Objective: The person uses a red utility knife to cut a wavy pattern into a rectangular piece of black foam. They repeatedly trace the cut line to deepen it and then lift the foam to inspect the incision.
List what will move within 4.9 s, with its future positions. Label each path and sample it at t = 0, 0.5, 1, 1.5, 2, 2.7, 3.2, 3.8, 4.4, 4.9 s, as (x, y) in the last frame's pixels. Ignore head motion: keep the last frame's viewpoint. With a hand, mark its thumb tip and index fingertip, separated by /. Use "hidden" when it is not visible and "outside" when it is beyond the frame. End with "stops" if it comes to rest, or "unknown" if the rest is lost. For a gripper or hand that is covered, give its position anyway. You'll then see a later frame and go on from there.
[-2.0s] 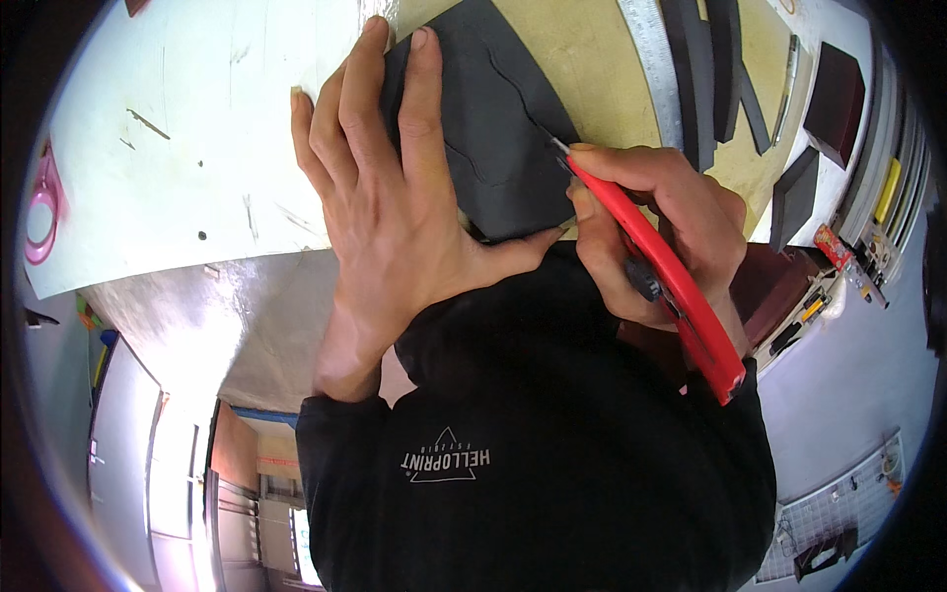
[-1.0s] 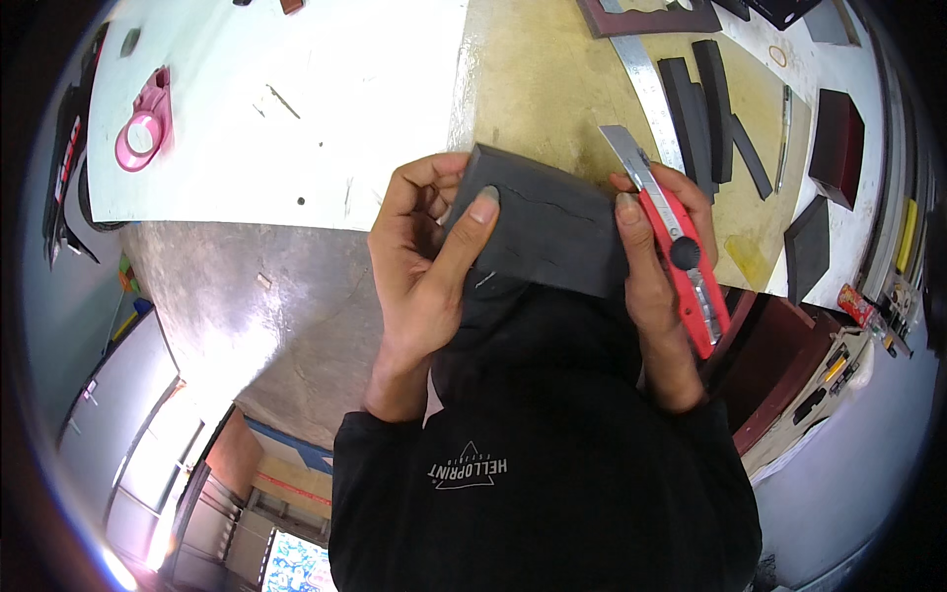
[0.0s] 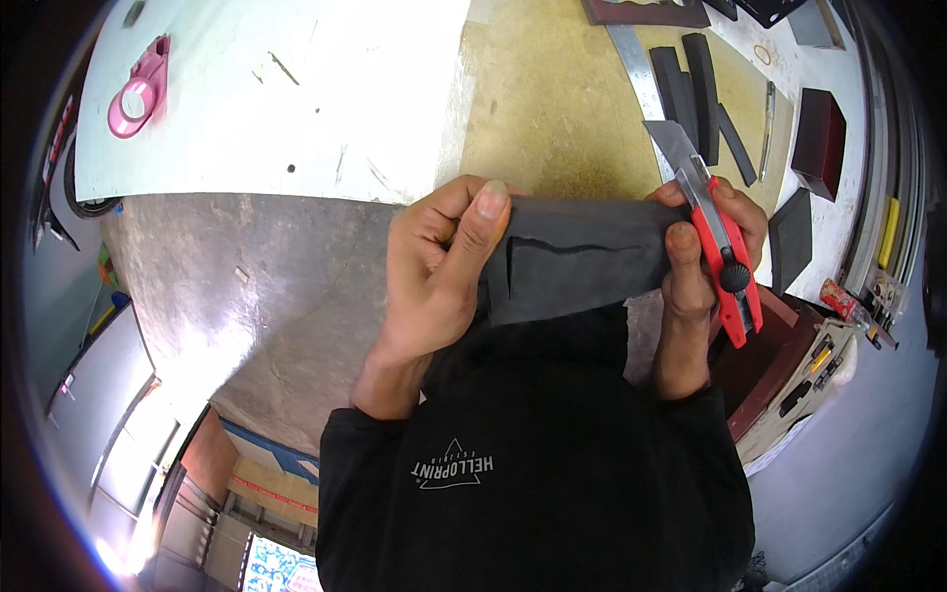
rectangular black foam with wavy cut: (580, 260) (585, 202) (593, 186) (550, 186) (538, 173) (536, 171) (533, 171) (534, 172) (553, 139) (528, 115)
red utility knife: (715, 240) (758, 239) (663, 332) (716, 283) (631, 205) (626, 177) (611, 189) (615, 204) (687, 245) (651, 238)
left hand: (498, 185)/(523, 200) (538, 230)/(502, 130) (535, 229)/(526, 151) (518, 178)/(502, 125) (512, 150)/(507, 99) (508, 159)/(506, 105) (505, 155)/(502, 105) (510, 149)/(502, 106) (514, 174)/(471, 165) (511, 164)/(519, 135)
right hand: (663, 226)/(713, 178) (709, 190)/(750, 153) (566, 344)/(611, 239) (643, 277)/(673, 209) (586, 173)/(591, 137) (573, 156)/(566, 119) (564, 162)/(560, 116) (560, 156)/(554, 120) (666, 230)/(684, 181) (608, 205)/(619, 173)

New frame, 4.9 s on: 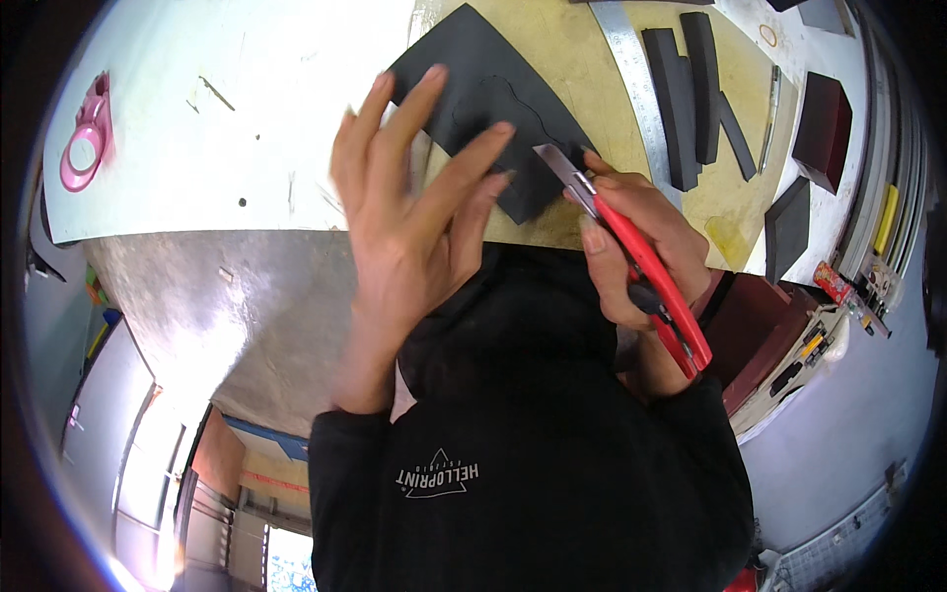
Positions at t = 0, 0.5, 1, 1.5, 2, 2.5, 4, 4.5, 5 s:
rectangular black foam with wavy cut: (491, 110) (492, 106) (492, 107) (508, 108) (520, 129) (527, 139) (494, 222) (528, 259) (523, 234)
red utility knife: (636, 259) (579, 281) (568, 283) (592, 266) (616, 266) (627, 258) (666, 229) (685, 220) (709, 232)
left hand: (475, 169)/(481, 138) (480, 159)/(510, 122) (484, 157)/(513, 121) (481, 158)/(491, 126) (487, 151)/(499, 121) (487, 159)/(505, 125) (422, 196)/(415, 161) (436, 232)/(449, 179) (432, 218)/(450, 180)
right hand: (587, 219)/(600, 184) (541, 235)/(540, 202) (528, 242)/(521, 183) (557, 217)/(521, 185) (572, 226)/(523, 188) (573, 218)/(521, 189) (590, 266)/(591, 241) (620, 262)/(607, 202) (622, 227)/(656, 172)

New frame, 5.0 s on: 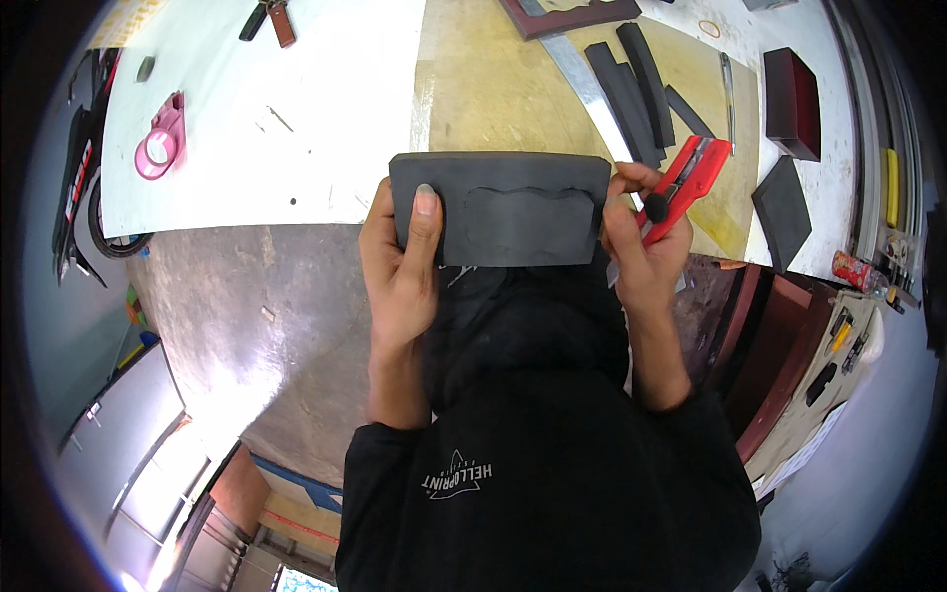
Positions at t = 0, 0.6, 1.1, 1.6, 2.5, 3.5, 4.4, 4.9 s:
rectangular black foam with wavy cut: (500, 210) (501, 214) (513, 201) (513, 209) (502, 203) (504, 206) (509, 171) (496, 161)
red utility knife: (670, 198) (640, 205) (639, 187) (636, 189) (626, 177) (615, 177) (636, 170) (689, 211)
left hand: (425, 189)/(443, 171) (397, 190)/(439, 168) (406, 185)/(457, 167) (412, 188)/(466, 161) (417, 187)/(439, 172) (427, 183)/(447, 176) (436, 186)/(439, 155) (485, 181)/(457, 117)
right hand: (586, 202)/(615, 160) (584, 256)/(582, 192) (591, 222)/(577, 180) (588, 238)/(572, 182) (565, 217)/(580, 185) (565, 210)/(577, 213) (562, 201)/(580, 199) (728, 176)/(647, 161)

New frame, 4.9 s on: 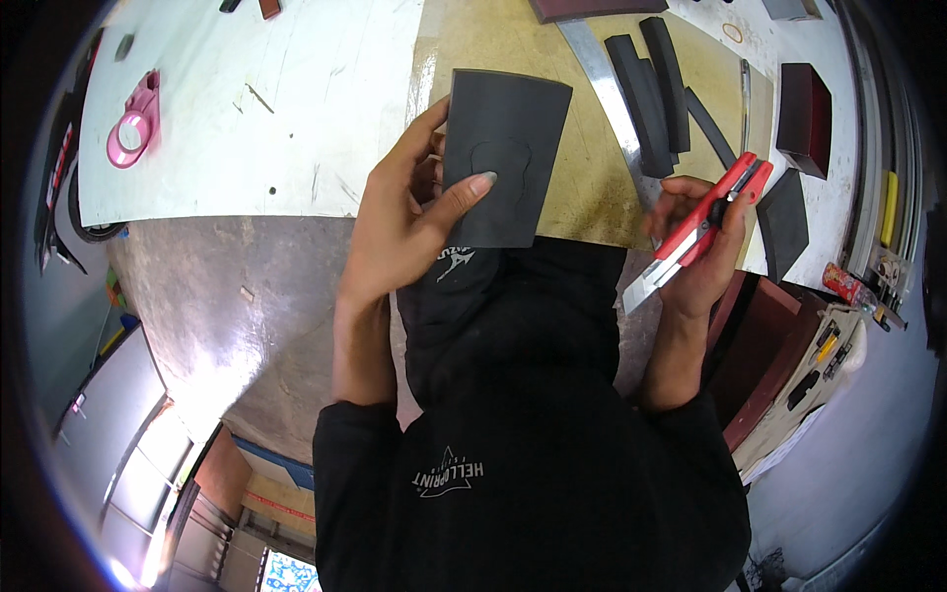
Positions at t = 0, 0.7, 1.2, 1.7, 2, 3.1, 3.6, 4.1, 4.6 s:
rectangular black foam with wavy cut: (503, 157) (506, 140) (501, 135) stops
red utility knife: (701, 226) (674, 220) (606, 185) (614, 167) (628, 119) (602, 176) (573, 205) (565, 220) (609, 206)
left hand: (489, 178)/(461, 104) (503, 203)/(478, 107) (488, 168)/(486, 110) (487, 167)/(485, 106) (485, 152)/(482, 108) (478, 150)/(482, 104) stops
right hand: (746, 196)/(663, 168) (637, 209)/(665, 175) (558, 162)/(561, 130) (565, 154)/(566, 110) (576, 122)/(566, 84) (555, 164)/(536, 110) (542, 180)/(538, 136) (540, 190)/(539, 152) (553, 174)/(559, 136)

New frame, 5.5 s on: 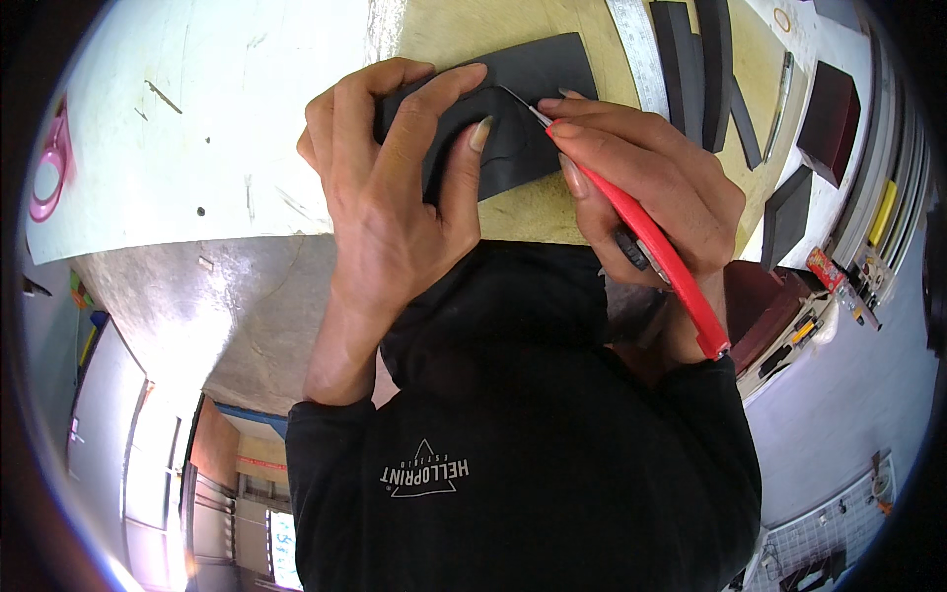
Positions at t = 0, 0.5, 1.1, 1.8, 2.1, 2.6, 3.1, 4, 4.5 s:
rectangular black foam with wavy cut: (496, 118) (497, 119) (498, 118) (496, 117) (494, 117) (491, 117) (493, 118) (495, 119) (502, 174)
red utility knife: (633, 219) (599, 244) (605, 268) (643, 222) (651, 217) (623, 222) (618, 240) (631, 261) (652, 330)
right hand: (570, 167)/(559, 125) (550, 195)/(556, 148) (550, 215)/(563, 155) (579, 165)/(584, 129) (581, 165)/(587, 130) (562, 175)/(557, 125) (559, 192)/(560, 135) (560, 196)/(557, 141) (586, 257)/(581, 243)

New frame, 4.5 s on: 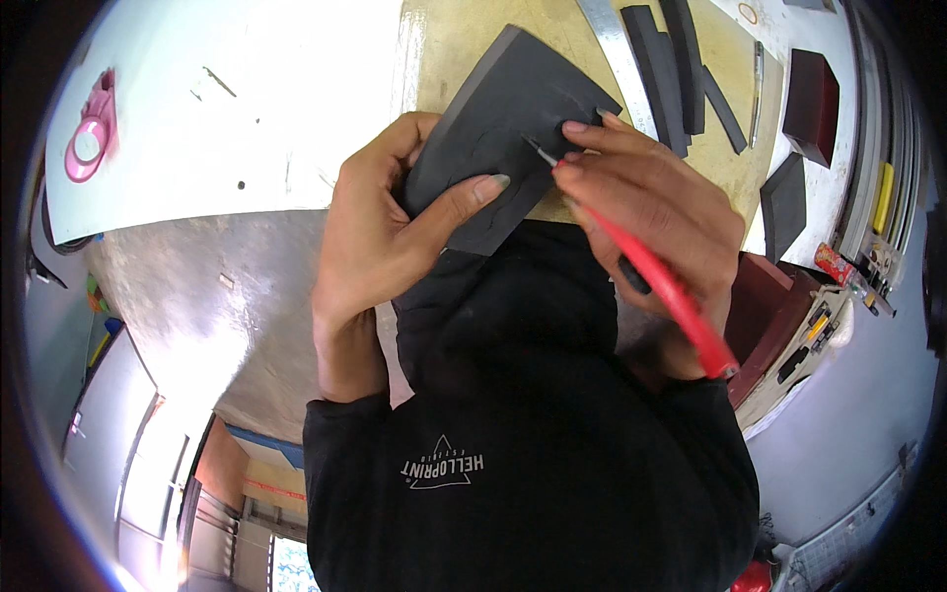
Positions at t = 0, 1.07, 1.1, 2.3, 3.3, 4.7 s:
rectangular black foam with wavy cut: (503, 141) (560, 241) (544, 205) (494, 106) (499, 84) (495, 92)
red utility knife: (644, 259) (647, 377) (655, 354) (678, 206) (542, 211) (539, 204)
left hand: (496, 193)/(472, 140) (515, 286)/(488, 224) (514, 264)/(485, 199) (445, 159)/(441, 58) (470, 162)/(437, 74) (477, 171)/(438, 74)
right hand: (578, 203)/(567, 177) (585, 329)/(598, 322) (580, 301)/(597, 288) (643, 189)/(671, 137) (506, 178)/(519, 136) (502, 195)/(500, 134)

